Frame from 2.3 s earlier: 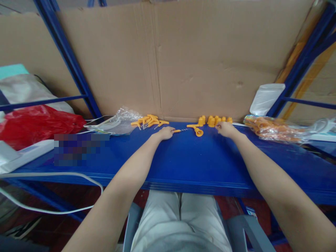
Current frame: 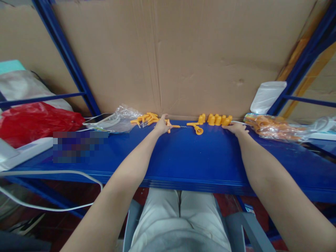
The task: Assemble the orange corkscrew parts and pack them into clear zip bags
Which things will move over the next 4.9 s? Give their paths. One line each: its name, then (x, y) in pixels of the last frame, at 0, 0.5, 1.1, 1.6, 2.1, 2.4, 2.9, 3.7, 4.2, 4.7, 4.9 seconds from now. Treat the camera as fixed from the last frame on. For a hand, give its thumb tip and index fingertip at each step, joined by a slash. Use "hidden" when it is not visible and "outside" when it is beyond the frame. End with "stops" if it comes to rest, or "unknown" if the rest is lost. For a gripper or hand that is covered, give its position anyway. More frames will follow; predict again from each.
orange T-handle corkscrew: (173, 127) (175, 126) (175, 126) (177, 126) (177, 125) stops
orange corkscrew sleeve: (229, 120) (228, 122) (227, 123) (206, 125) (203, 124) (200, 124) (197, 123) (194, 123) stops
left hand: (172, 127)/(170, 118) (173, 127)/(172, 125) (172, 127)/(173, 124) (176, 128)/(175, 124) (177, 128)/(175, 124) (178, 127)/(176, 123) stops

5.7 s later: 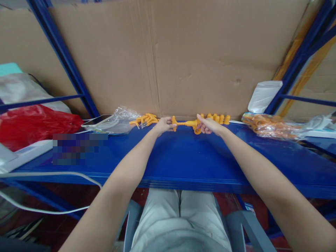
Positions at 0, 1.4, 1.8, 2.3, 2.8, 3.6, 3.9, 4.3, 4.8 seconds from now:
orange corkscrew sleeve: (192, 123) (186, 130) stops
orange T-handle corkscrew: hidden (162, 122) (162, 122) (162, 122) (162, 122) (167, 121) (170, 123) (167, 125) (166, 125)
orange corkscrew sleeve: hidden (209, 120) (209, 120) (209, 120) (209, 120) (209, 120) (209, 119) (209, 116) (203, 110)
left hand: (178, 126)/(176, 122) (179, 124)/(180, 124) (180, 123)/(181, 122) (157, 124)/(159, 121) (160, 125)/(161, 125) (167, 124)/(167, 121) (170, 125)/(168, 122) (168, 122)/(167, 120) (165, 125)/(164, 123)
right hand: (196, 112)/(198, 128) (210, 119)/(210, 126) (219, 121)/(218, 123) (212, 121)/(208, 120) (206, 125)/(203, 122) (209, 124)/(206, 123) (209, 124)/(205, 122) (207, 120)/(205, 119) (202, 114)/(204, 107)

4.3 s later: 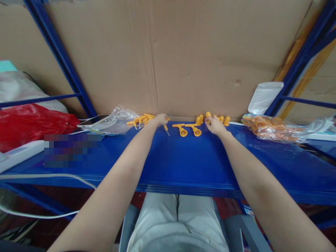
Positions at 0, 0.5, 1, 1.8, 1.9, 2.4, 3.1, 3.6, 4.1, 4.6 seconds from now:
orange T-handle corkscrew: (166, 126) (164, 126) (164, 123) (169, 123) (170, 123) (173, 124) stops
orange corkscrew sleeve: (208, 117) (203, 111) (198, 121) (192, 122) (192, 123) stops
left hand: (166, 122)/(166, 121) (164, 126)/(162, 124) (163, 124)/(162, 121) (169, 124)/(167, 122) (171, 125)/(169, 122) (174, 126)/(172, 123) stops
right hand: (206, 121)/(204, 120) (201, 115)/(203, 108) (199, 123)/(199, 118) (194, 125)/(194, 120) (193, 125)/(193, 120) (191, 124)/(192, 122) (191, 120)/(195, 127) stops

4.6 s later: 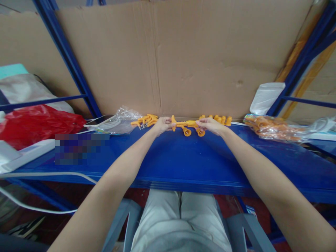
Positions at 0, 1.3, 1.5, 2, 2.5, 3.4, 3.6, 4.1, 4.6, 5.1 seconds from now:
right hand: (193, 122)/(196, 127) (192, 126)/(192, 122) (192, 127)/(191, 121) (192, 126)/(191, 123) (193, 127)/(193, 124) (193, 128)/(191, 125) (192, 129)/(191, 126) (193, 129)/(193, 128) (193, 129)/(192, 126) (191, 126)/(190, 123)

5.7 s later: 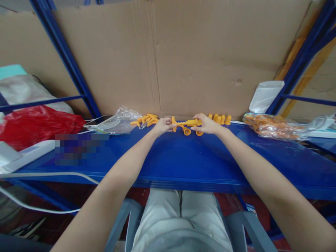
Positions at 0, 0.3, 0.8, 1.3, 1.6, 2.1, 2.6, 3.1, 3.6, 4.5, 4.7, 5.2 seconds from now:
orange T-handle corkscrew: (177, 125) (178, 125) (179, 125) (180, 124) (181, 124) (182, 124) (183, 124) (182, 124) (184, 124) (181, 124) stops
left hand: (178, 126)/(175, 123) (178, 127)/(175, 124) (179, 127)/(178, 124) (182, 126)/(179, 124) (183, 126)/(179, 124) (184, 125)/(180, 124) (183, 126)/(183, 123) (184, 126)/(180, 124) (184, 126)/(183, 123) (182, 125)/(179, 123) stops
right hand: (191, 127)/(191, 120) (190, 126)/(190, 124) (191, 128)/(191, 128) (196, 121)/(194, 121) (197, 122)/(196, 123) (198, 122)/(197, 121) (197, 126)/(199, 125) (197, 123)/(196, 122) (197, 127)/(197, 126) (194, 126)/(194, 124) (193, 122)/(192, 118) (194, 123)/(194, 122)

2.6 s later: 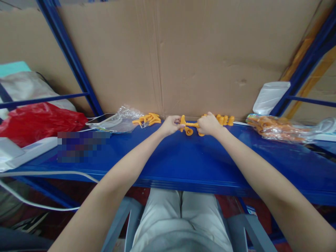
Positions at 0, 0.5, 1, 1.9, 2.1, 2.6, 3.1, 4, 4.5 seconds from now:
left hand: (185, 126)/(185, 123) (186, 126)/(182, 124) (186, 126)/(185, 123) (184, 125)/(181, 123) (182, 122)/(179, 122) (184, 123)/(181, 122) (183, 125)/(182, 123) (179, 123)/(178, 121) (179, 122)/(177, 119)
right hand: (199, 126)/(201, 125) (199, 123)/(198, 122) (199, 127)/(199, 126) (196, 126)/(196, 124) (195, 122)/(194, 118) (197, 123)/(196, 122) (196, 127)/(197, 126) (194, 124)/(193, 121) (194, 125)/(194, 123)

